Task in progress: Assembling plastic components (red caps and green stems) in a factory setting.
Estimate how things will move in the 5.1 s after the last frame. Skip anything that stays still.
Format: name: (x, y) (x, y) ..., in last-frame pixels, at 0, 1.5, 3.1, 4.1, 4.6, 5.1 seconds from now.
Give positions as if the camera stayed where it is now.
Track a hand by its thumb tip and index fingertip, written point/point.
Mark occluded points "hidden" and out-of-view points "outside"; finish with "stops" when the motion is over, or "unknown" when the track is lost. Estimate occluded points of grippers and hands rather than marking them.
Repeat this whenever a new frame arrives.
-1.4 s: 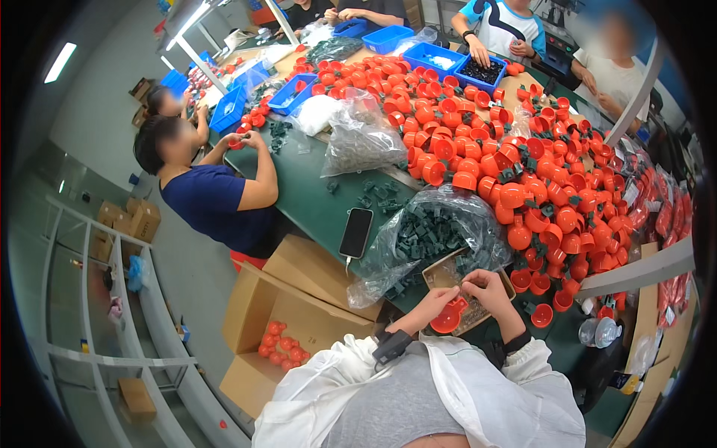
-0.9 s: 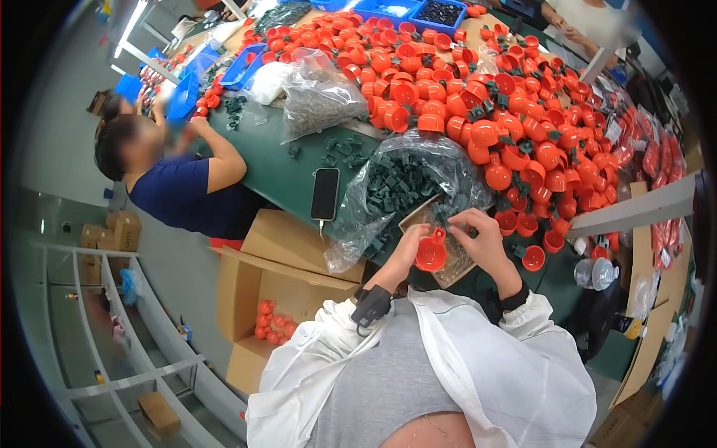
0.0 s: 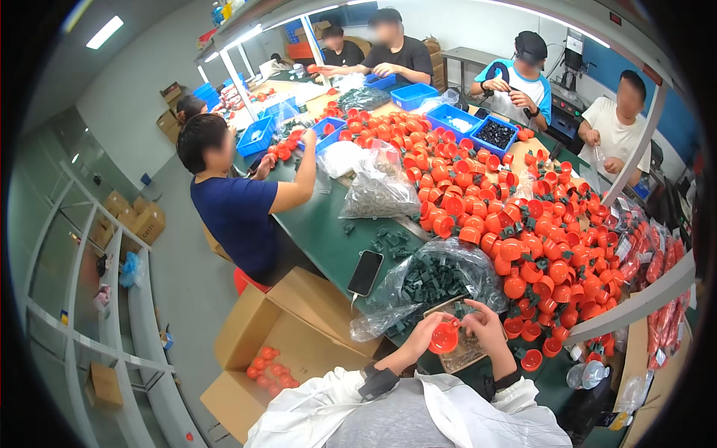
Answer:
red plastic cap: (444, 337) (431, 339) (523, 228) hidden hidden hidden
green plastic stem clip: (463, 310) (449, 325) hidden hidden hidden hidden
red plastic cap: hidden hidden hidden (298, 378) (376, 353) (444, 341)
left hand: (439, 316)/(451, 316) (423, 318)/(439, 323) (283, 383)/(279, 379) (304, 375)/(296, 374) (376, 338)/(388, 337) (448, 330)/(451, 333)
right hand: (467, 317)/(463, 316) (451, 341)/(443, 314) (518, 232)/(525, 218) (457, 332)/(461, 329) (464, 314)/(465, 312) (455, 328)/(455, 327)

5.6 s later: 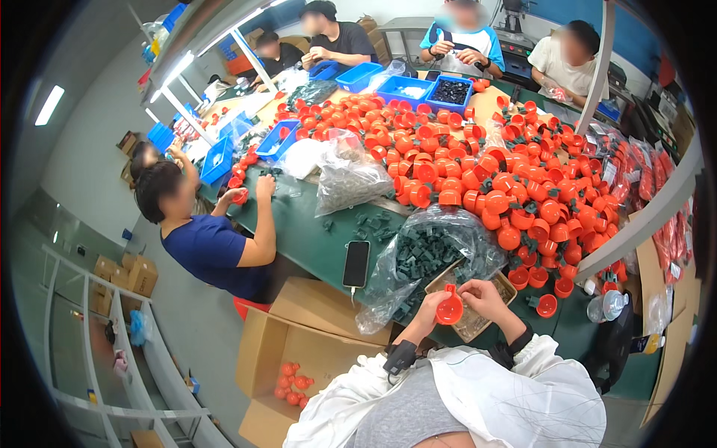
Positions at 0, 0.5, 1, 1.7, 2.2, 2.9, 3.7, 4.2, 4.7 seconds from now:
red plastic cap: (449, 309) (459, 312) (458, 307) (456, 313) (455, 318) (450, 309) (452, 326) (443, 314) (447, 327)
left hand: (446, 293)/(455, 297) (465, 305)/(465, 299) (461, 293)/(467, 291) (466, 291)/(467, 291) (463, 296)/(466, 301) (453, 283)/(462, 285) (455, 293)/(465, 301) (436, 290)/(447, 289) (452, 298)/(456, 298)
right hand: (462, 296)/(459, 293) (469, 292)/(467, 289) (473, 285)/(470, 283) (469, 290)/(466, 287) (469, 291)/(470, 294) (478, 259)/(475, 258) (465, 290)/(460, 287) (468, 284)/(464, 278) (459, 295)/(457, 290)

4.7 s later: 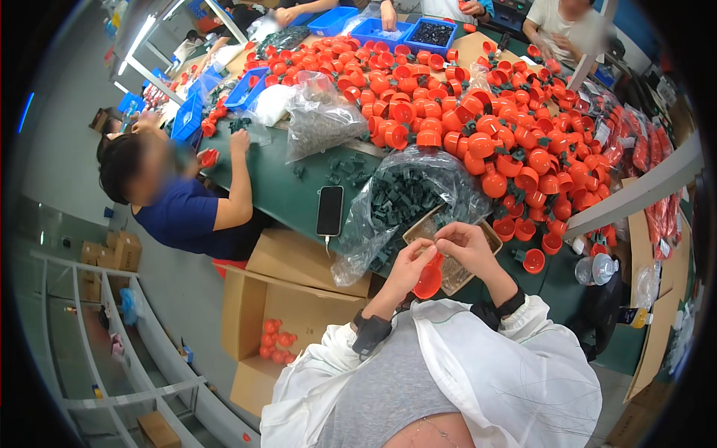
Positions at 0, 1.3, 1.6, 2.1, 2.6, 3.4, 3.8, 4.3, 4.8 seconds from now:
red plastic cap: (428, 280) (435, 286) (430, 298) (434, 299) (437, 303) (440, 294) (437, 289) (438, 281) (443, 288)
left hand: (433, 248)/(438, 248) (438, 258)/(441, 264) (433, 269)/(440, 273) (437, 271)/(442, 276) (441, 274)/(444, 282) (448, 266)/(450, 272) (447, 261)/(449, 269) (440, 255)/(448, 260) (451, 264)/(453, 270)
right hand: (440, 244)/(438, 239) (439, 261)/(445, 262) (441, 267)/(441, 267) (441, 267)/(442, 264) (447, 273)/(450, 274) (451, 265)/(448, 260) (453, 263)/(453, 270) (452, 256)/(449, 252) (453, 259)/(458, 269)

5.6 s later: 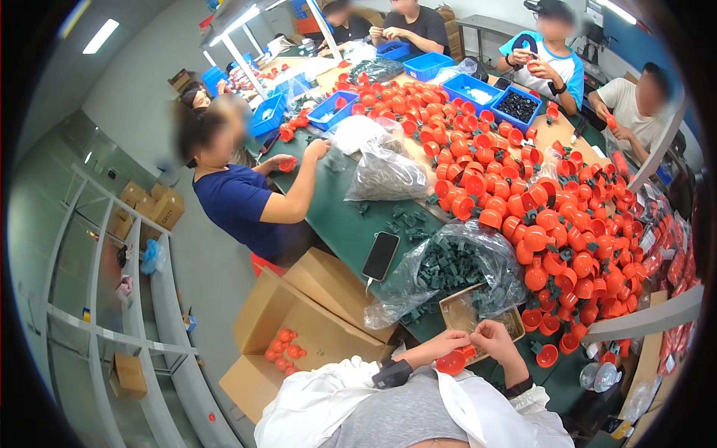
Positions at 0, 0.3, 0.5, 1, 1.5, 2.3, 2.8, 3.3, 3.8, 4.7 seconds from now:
red plastic cap: (451, 361) (457, 352) (453, 346) (410, 346) (407, 350) (423, 345) (428, 350) (419, 348) (421, 353) (425, 350)
left hand: (471, 341)/(470, 347) (463, 329)/(469, 336) (457, 323)/(464, 330) (412, 328)/(417, 329) (405, 333)/(412, 335) (419, 329)/(423, 323) (423, 333)/(427, 328) (425, 328)/(425, 326) (429, 333)/(430, 330) (422, 331)/(429, 326)
right hand: (471, 334)/(472, 338) (495, 314)/(494, 315) (499, 299)/(494, 299) (457, 282)/(456, 276) (461, 314)/(459, 312) (435, 327)/(437, 321) (436, 330)/(436, 325) (459, 332)/(455, 323) (458, 332)/(461, 322) (436, 337)/(440, 330)

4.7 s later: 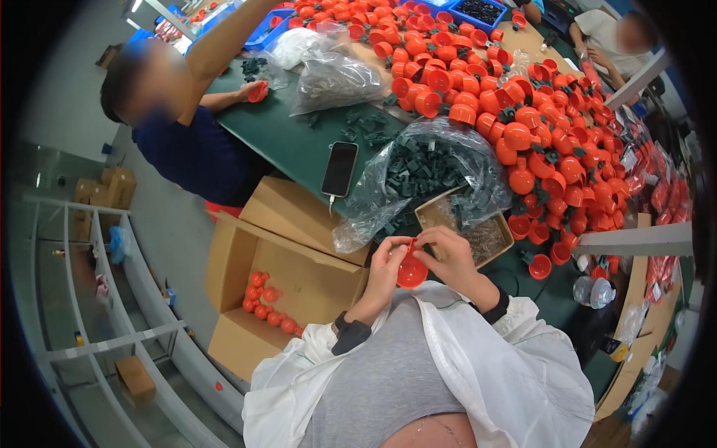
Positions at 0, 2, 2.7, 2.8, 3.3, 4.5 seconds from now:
red plastic cap: (411, 269) (408, 257) (411, 255) (408, 253) (396, 249) (415, 265)
green plastic stem clip: hidden (438, 229) (432, 234) (428, 234) (421, 244) (441, 263)
left hand: (403, 247)/(410, 240) (390, 234)/(418, 237) (393, 227)/(416, 228) (391, 231)/(413, 230) (379, 225)/(402, 229) (408, 240)/(426, 252)
right hand: (421, 253)/(424, 244) (441, 243)/(432, 220) (439, 243)/(427, 223) (436, 244)/(424, 226) (423, 252)/(407, 235) (439, 274)/(437, 254)

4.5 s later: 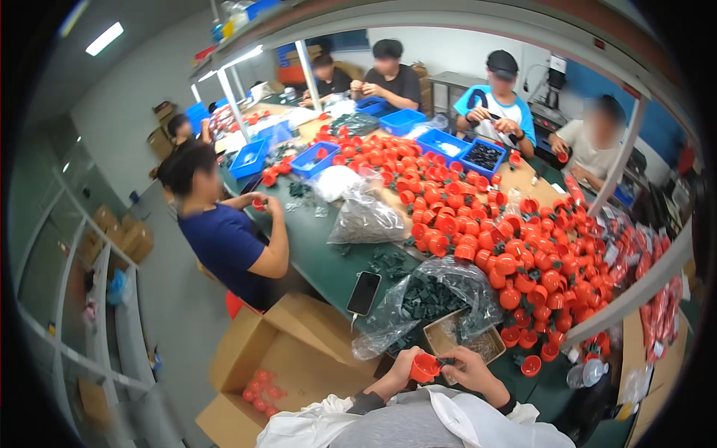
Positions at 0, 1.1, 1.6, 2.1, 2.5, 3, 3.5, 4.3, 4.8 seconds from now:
red plastic cap: (423, 367) (402, 363) (421, 322) hidden hidden hidden hidden hidden hidden
green plastic stem clip: (445, 363) (425, 365) hidden hidden hidden hidden hidden hidden hidden
red plastic cap: hidden hidden hidden (272, 401) (281, 393) (304, 366) (414, 382) (405, 383) (406, 374)
left hand: (417, 348)/(432, 358) (417, 364)/(410, 355) (364, 347)/(358, 340) (271, 407)/(263, 398) (286, 401)/(277, 389) (297, 368)/(292, 356) (406, 364)/(421, 369) (397, 370)/(406, 366) (398, 359)/(407, 360)
right hand: (443, 371)/(441, 357) (421, 372)/(417, 357) (448, 327)/(442, 321) (451, 334)/(448, 329) (458, 343)/(457, 339) (460, 350)/(460, 344) (459, 342)/(460, 337) (438, 341)/(437, 341) (429, 347)/(427, 346)

